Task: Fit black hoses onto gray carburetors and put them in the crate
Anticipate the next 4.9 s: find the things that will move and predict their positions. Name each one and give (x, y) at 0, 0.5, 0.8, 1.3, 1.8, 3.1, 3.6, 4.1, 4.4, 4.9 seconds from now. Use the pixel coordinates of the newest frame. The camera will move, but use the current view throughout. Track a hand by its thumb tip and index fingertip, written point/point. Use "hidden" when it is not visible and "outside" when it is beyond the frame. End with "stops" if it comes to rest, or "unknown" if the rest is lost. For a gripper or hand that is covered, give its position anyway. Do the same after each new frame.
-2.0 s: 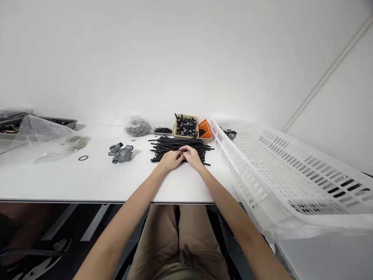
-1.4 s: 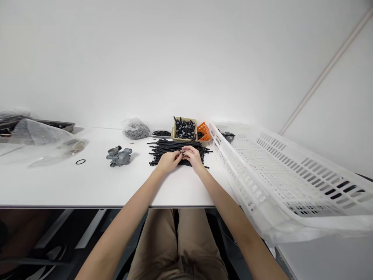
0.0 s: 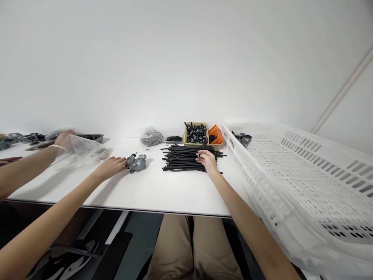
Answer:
gray metal carburetor: (136, 163) (164, 185) (189, 175) (192, 170) stops
left hand: (129, 168)/(125, 168) (167, 176)/(163, 178) (195, 167)/(189, 171) (194, 174)/(196, 161) (194, 169)/(194, 159) stops
right hand: (200, 155)/(199, 152) (201, 153)/(199, 151) (200, 150)/(200, 150) (199, 152)/(207, 147) (195, 155)/(194, 149) (193, 161)/(191, 154) (195, 159)/(195, 156) stops

